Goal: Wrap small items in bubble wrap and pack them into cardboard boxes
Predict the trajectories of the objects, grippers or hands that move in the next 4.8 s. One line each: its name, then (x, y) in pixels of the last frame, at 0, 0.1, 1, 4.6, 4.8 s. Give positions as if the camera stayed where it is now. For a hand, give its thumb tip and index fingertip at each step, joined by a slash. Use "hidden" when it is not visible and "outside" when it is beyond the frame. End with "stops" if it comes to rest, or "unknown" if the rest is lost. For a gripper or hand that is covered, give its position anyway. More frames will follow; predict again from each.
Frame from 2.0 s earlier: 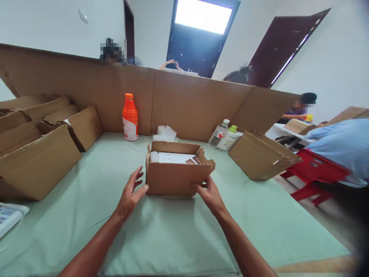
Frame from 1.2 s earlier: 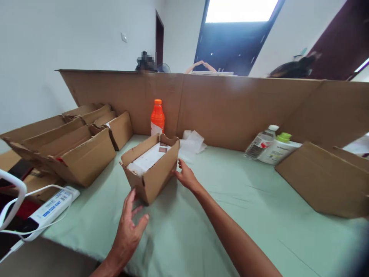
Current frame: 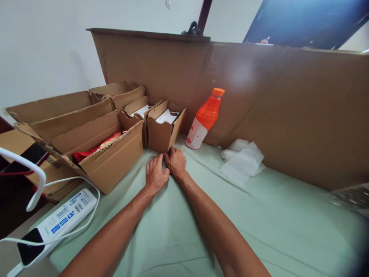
left hand: (166, 170)/(163, 154) (166, 170)/(164, 154) (199, 252)/(195, 223) outside outside/(287, 256)
right hand: (164, 153)/(169, 151) (164, 152)/(169, 151) outside unknown

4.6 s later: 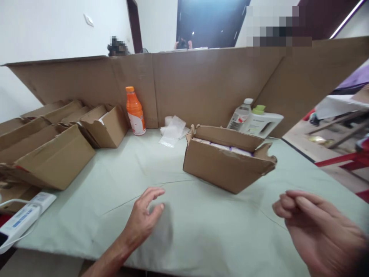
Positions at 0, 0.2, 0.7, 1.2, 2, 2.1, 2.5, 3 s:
cardboard box with purple-edged tissue packs: (226, 160) (226, 160) (216, 170) (214, 160) (215, 154) (213, 154) (208, 154) (205, 155)
bubble wrap sheet: (172, 132) (172, 132) (172, 132) (172, 132) (172, 132) (172, 133) (147, 160) (129, 171)
left hand: (161, 203)/(166, 193) (179, 180)/(175, 164) (186, 187)/(178, 169) (186, 182)/(175, 160) (163, 141)/(164, 140) (162, 141)/(164, 142) (132, 159)/(133, 160) (159, 171)/(160, 157)

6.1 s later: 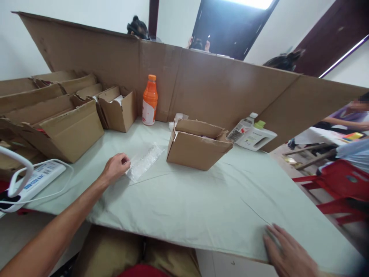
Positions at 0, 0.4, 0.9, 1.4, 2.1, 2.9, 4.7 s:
bubble wrap sheet: (144, 162) (149, 189) (181, 196) (194, 197) (184, 197) (188, 208) (205, 134)
left hand: (128, 163)/(128, 164) (132, 182)/(136, 182) (157, 181)/(158, 172) (171, 197)/(178, 196) (159, 190)/(159, 190) (167, 207)/(171, 207) (204, 131)/(194, 138)
right hand: (257, 229)/(254, 221) (164, 186)/(157, 174) (202, 195)/(204, 201) (182, 200)/(176, 191) (207, 198)/(207, 196) (213, 207)/(202, 203) (212, 131)/(214, 142)

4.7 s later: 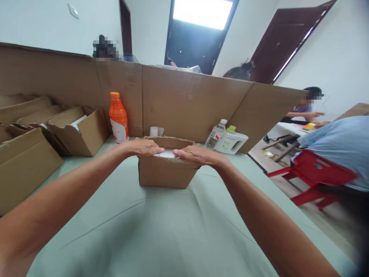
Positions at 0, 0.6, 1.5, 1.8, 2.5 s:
cardboard box with purple-edged tissue packs: (167, 165) (169, 163) (58, 178) (46, 168) (39, 167)
bubble wrap sheet: (167, 154) (167, 152) (42, 170) (28, 158) (26, 156)
left hand: (166, 150)/(159, 157) (147, 167)/(142, 150) (31, 225)/(6, 213) (33, 205)/(7, 198) (55, 225)/(47, 211)
right hand: (175, 149)/(181, 160) (184, 172)/(187, 161) (97, 179)/(102, 165) (83, 175)/(90, 161) outside/(59, 240)

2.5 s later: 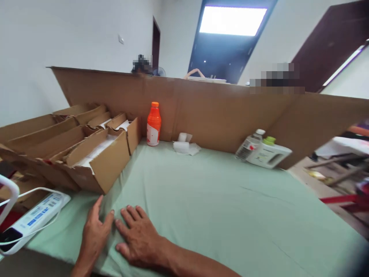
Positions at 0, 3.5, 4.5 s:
cardboard box with purple-edged tissue packs: (101, 160) (101, 160) (168, 172)
bubble wrap sheet: (97, 151) (97, 151) (169, 167)
left hand: (110, 209)/(102, 196) (187, 251)/(196, 241) (179, 231)/(188, 222)
right hand: (113, 252)/(115, 221) (176, 171)/(172, 160) (177, 179)/(175, 177)

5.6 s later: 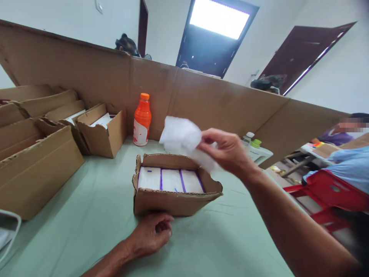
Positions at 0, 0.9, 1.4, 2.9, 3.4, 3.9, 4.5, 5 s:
small cardboard box with white carton: (104, 131) (104, 131) (104, 131) (104, 131) (104, 131) (107, 131) (153, 211) (152, 225)
cardboard box with purple-edged tissue packs: (173, 187) (173, 187) (176, 193) (296, 205) stops
bubble wrap sheet: (186, 140) (180, 155) stops
white product carton: (103, 121) (103, 121) (103, 121) (103, 121) (103, 121) (107, 118) (155, 200) (151, 202)
left hand: (169, 234)/(175, 225) (157, 223)/(165, 216) (146, 209)/(136, 198) outside/(225, 265) (132, 168)/(135, 154) (105, 129)/(107, 129) (68, 259)/(63, 229) (115, 246)/(113, 210)
right hand: (194, 145)/(190, 144) (208, 205)/(201, 187) (196, 214)/(195, 169) unknown

